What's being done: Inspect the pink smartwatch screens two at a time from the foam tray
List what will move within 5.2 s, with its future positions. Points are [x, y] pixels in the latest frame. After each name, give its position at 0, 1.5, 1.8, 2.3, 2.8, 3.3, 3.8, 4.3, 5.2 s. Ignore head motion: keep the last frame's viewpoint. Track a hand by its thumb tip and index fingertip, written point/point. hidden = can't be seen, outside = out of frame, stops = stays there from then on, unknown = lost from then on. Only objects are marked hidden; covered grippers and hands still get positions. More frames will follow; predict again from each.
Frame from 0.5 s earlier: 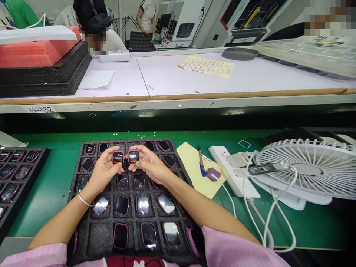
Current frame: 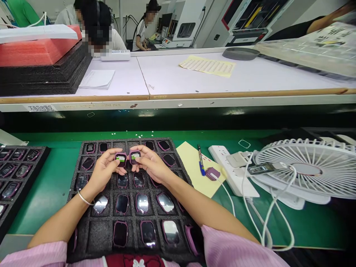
right hand: [134, 160]/[131, 150] [132, 159]/[130, 153] [132, 163]/[130, 149] [132, 156]/[131, 153] [131, 164]/[130, 151] [132, 157]/[132, 152] [134, 154]/[132, 154] [131, 164]/[132, 149] [137, 149]/[132, 151]

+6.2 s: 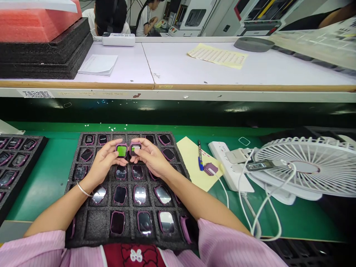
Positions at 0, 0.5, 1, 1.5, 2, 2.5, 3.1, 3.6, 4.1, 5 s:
pink smartwatch: [121, 151] [115, 149] [109, 143] [115, 140] [121, 137] stops
pink smartwatch: [135, 149] [134, 149] [135, 130] [132, 140] [132, 140] hidden hidden hidden hidden hidden
pink smartwatch: [150, 139] [150, 139] [148, 139] [147, 139] [146, 139] [146, 131] [111, 137] [119, 136] [114, 142] [115, 145]
pink smartwatch: [164, 139] [164, 139] [164, 139] [162, 138] [161, 137] [164, 133] [124, 142] [137, 136] [129, 141] [132, 143]
left hand: [121, 153]/[122, 140] [121, 151]/[117, 141] [114, 145]/[114, 136] [127, 141]/[120, 133] [157, 140]/[149, 135] [151, 136]/[148, 133] [120, 138]/[119, 128] [129, 137]/[125, 124] [122, 142]/[118, 129] [122, 145]/[120, 132]
right hand: [133, 151]/[132, 142] [137, 151]/[131, 141] [132, 137]/[131, 126] [144, 137]/[141, 129] [161, 140]/[159, 133] [156, 133]/[154, 130] [132, 145]/[123, 131] [142, 139]/[131, 128] [136, 145]/[126, 134] [138, 147]/[126, 136]

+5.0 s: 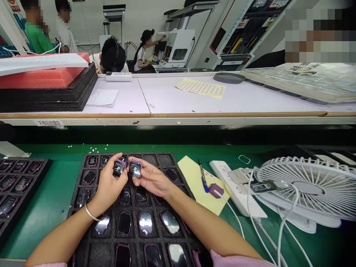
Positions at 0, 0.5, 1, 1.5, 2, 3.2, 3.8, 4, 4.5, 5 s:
pink smartwatch: [118, 168] [118, 169] [118, 168] [119, 169] [119, 169] [124, 166] stops
left hand: [125, 169]/[123, 155] [123, 170]/[122, 155] [125, 170]/[123, 156] [125, 171]/[123, 156] [127, 171]/[124, 156] [124, 158]/[125, 155] [127, 165]/[125, 158] [127, 170]/[126, 160] stops
right hand: [140, 171]/[129, 159] [141, 171]/[130, 159] [142, 171]/[130, 160] [143, 171]/[130, 160] [143, 171]/[130, 160] [138, 162]/[132, 157] [137, 170]/[133, 159] stops

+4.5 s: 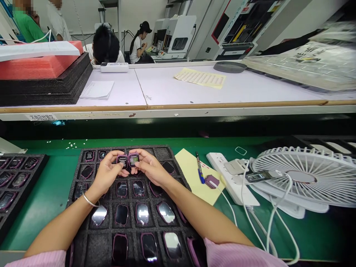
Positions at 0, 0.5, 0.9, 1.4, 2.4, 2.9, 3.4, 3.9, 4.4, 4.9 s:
pink smartwatch: [122, 162] [122, 160] [122, 160] [124, 163] [123, 162] [152, 255] [124, 185] [113, 159] [118, 159] [119, 159]
pink smartwatch: [133, 159] [134, 159] [134, 160] [135, 160] [135, 161] [138, 182] outside [133, 162] [136, 159] [137, 160]
left hand: [126, 163]/[123, 154] [126, 163]/[122, 154] [126, 164]/[122, 154] [123, 159]/[124, 155] [125, 163]/[123, 155] outside/[166, 216] unknown
right hand: [133, 164]/[130, 153] [133, 165]/[130, 153] [131, 166]/[130, 153] [132, 161]/[130, 155] [133, 164]/[130, 154] [146, 201]/[130, 167] unknown

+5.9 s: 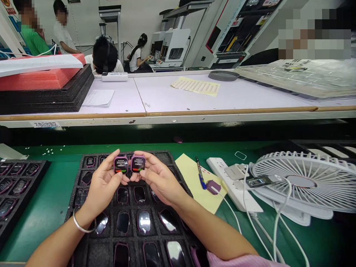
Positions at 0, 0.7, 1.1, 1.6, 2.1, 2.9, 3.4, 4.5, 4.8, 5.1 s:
left hand: [126, 172]/[120, 150] [127, 174]/[121, 151] [128, 173]/[121, 152] [127, 173]/[121, 151] [125, 169]/[125, 154] [120, 165]/[122, 154] [116, 160]/[122, 158] [116, 158]/[124, 160] stops
right hand: [138, 172]/[135, 154] [137, 172]/[133, 154] [136, 172]/[132, 154] [137, 175]/[132, 154] [136, 167]/[134, 156] [138, 167]/[133, 156] [143, 158]/[132, 159] stops

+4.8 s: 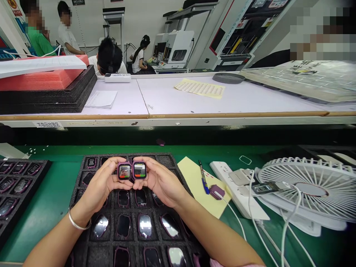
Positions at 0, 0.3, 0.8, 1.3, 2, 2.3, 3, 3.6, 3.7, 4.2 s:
left hand: [118, 160]/[126, 162] [119, 160]/[127, 162] [119, 160]/[125, 161] [119, 159]/[125, 160] [120, 157]/[127, 157] [119, 156]/[127, 156] stops

